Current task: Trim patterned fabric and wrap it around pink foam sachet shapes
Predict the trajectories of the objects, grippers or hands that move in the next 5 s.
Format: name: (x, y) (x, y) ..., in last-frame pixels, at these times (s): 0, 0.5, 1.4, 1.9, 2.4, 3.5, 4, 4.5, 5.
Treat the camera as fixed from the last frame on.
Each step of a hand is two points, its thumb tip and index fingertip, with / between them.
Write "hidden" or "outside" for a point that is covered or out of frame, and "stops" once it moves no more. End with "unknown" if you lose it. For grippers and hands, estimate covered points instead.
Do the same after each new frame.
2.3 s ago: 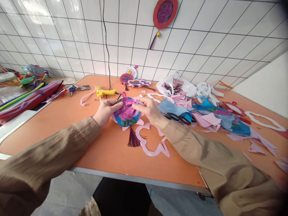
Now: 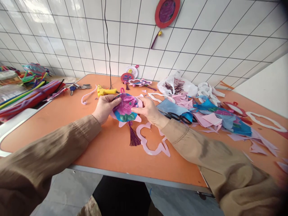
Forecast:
round blue and magenta floral fabric: (126, 108) (127, 109) (129, 116) (129, 118) (129, 117) (129, 117) (128, 117) (127, 119) (127, 119)
left hand: (126, 98)/(118, 105) (127, 101)/(121, 105) (131, 107)/(122, 111) (132, 109)/(123, 113) (127, 99)/(123, 109) (122, 92)/(122, 108) (130, 105)/(126, 111) (130, 106)/(127, 110) (131, 109)/(127, 113)
right hand: (128, 109)/(137, 107) (130, 103)/(138, 107) (131, 105)/(136, 109) (131, 105)/(136, 110) (132, 104)/(137, 109) (132, 105)/(139, 109) (131, 106)/(136, 109) (130, 108)/(134, 110) (130, 108)/(134, 111)

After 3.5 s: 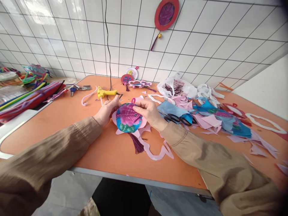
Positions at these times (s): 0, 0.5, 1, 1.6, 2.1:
left hand: (122, 94)/(122, 110) (130, 107)/(126, 113) (131, 108)/(127, 111) (132, 111)/(127, 115) (131, 110)/(128, 114)
right hand: (132, 107)/(139, 111) (132, 107)/(136, 111) (131, 109)/(135, 112) (130, 110)/(134, 113) (153, 101)/(155, 103)

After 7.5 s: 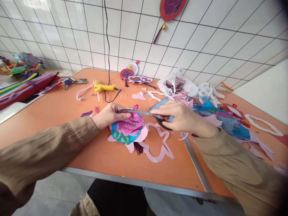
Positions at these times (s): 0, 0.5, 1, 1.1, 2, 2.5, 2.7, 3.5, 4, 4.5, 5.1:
round blue and magenta floral fabric: (127, 127) (128, 127) (127, 126) (127, 125) (126, 118) (125, 118) (126, 119) (131, 110) (142, 101) (134, 105) (127, 109)
pink foam sachet shape with tassel: (130, 131) (130, 132) (130, 131) (130, 130) (130, 123) (129, 123) (130, 124) (126, 112) (125, 107) (126, 110) (128, 110)
black-handled scissors: hidden hidden (158, 110) (162, 106) (159, 117) (155, 119) (158, 122) (158, 122) (158, 122) (158, 122) hidden
left hand: (136, 118)/(131, 120) (135, 118)/(131, 120) (136, 117)/(130, 119) (135, 116)/(130, 118) (131, 107)/(128, 111) (130, 107)/(127, 112) (130, 108)/(127, 113) (124, 99)/(124, 105) (119, 96)/(124, 97) (119, 94)/(127, 98) (128, 105)/(125, 104)

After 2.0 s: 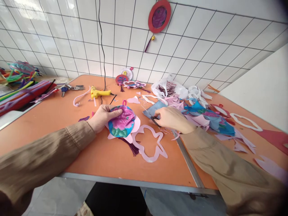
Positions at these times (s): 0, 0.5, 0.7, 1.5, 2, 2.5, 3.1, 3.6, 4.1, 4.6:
round blue and magenta floral fabric: (122, 121) (121, 121) (122, 123) (127, 113) (136, 105) (129, 109) (122, 113) (123, 108) (121, 115) (120, 114)
pink foam sachet shape with tassel: (126, 126) (125, 126) (126, 127) (122, 116) (121, 111) (122, 114) (123, 114) (124, 116) (122, 114) (122, 115)
left hand: (126, 111)/(123, 114) (126, 111)/(123, 115) (125, 112)/(123, 117) (119, 104)/(120, 109) (115, 101)/(120, 102) (115, 99)/(122, 102) (123, 109)/(121, 108) (124, 109)/(124, 108) (123, 107)/(119, 106) (120, 105)/(116, 108)
right hand: (153, 118)/(156, 120) (148, 117)/(147, 116) (134, 114)/(133, 110) (133, 108)/(141, 112) (136, 102)/(144, 108) unknown

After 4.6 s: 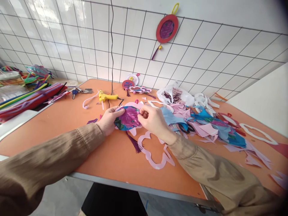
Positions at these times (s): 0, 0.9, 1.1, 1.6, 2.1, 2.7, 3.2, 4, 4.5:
pink foam sachet shape with tassel: (130, 119) (132, 121) (132, 122) (132, 122) (133, 122) (132, 122) (131, 122) (133, 122) (133, 124)
left hand: (129, 110)/(124, 112) (133, 114)/(127, 114) (134, 115)/(127, 114) (134, 116)/(127, 114) (132, 111)/(124, 116) (131, 109)/(122, 114) (124, 100)/(121, 113) (130, 108)/(122, 114) (129, 107)/(125, 114)
right hand: (139, 115)/(143, 117) (139, 110)/(145, 111) (140, 110)/(145, 111) (139, 108)/(145, 110) (143, 103)/(144, 111) (136, 113)/(141, 115) (135, 114)/(139, 115) stops

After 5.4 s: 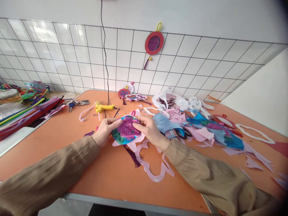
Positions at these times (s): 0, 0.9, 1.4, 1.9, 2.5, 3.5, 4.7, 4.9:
round blue and magenta floral fabric: (126, 130) (120, 123) (116, 129) (126, 132) (123, 132) (126, 138) (132, 137) (132, 137)
pink foam sachet shape with tassel: (130, 135) (123, 128) (118, 138) (129, 136) (126, 136) (129, 139) (135, 139) (135, 139)
left hand: (125, 121)/(121, 129) (121, 119)/(119, 124) (117, 122)/(115, 128) (128, 124)/(123, 135) (125, 127)/(124, 127) (121, 130)/(123, 128) (143, 127)/(140, 130) (145, 127)/(139, 132)
right hand: (130, 124)/(137, 127) (142, 134)/(142, 132) (151, 144)/(150, 145) (156, 105)/(157, 113) (157, 101)/(160, 111) (152, 110)/(160, 113) (139, 128)/(138, 128) (138, 122)/(138, 128)

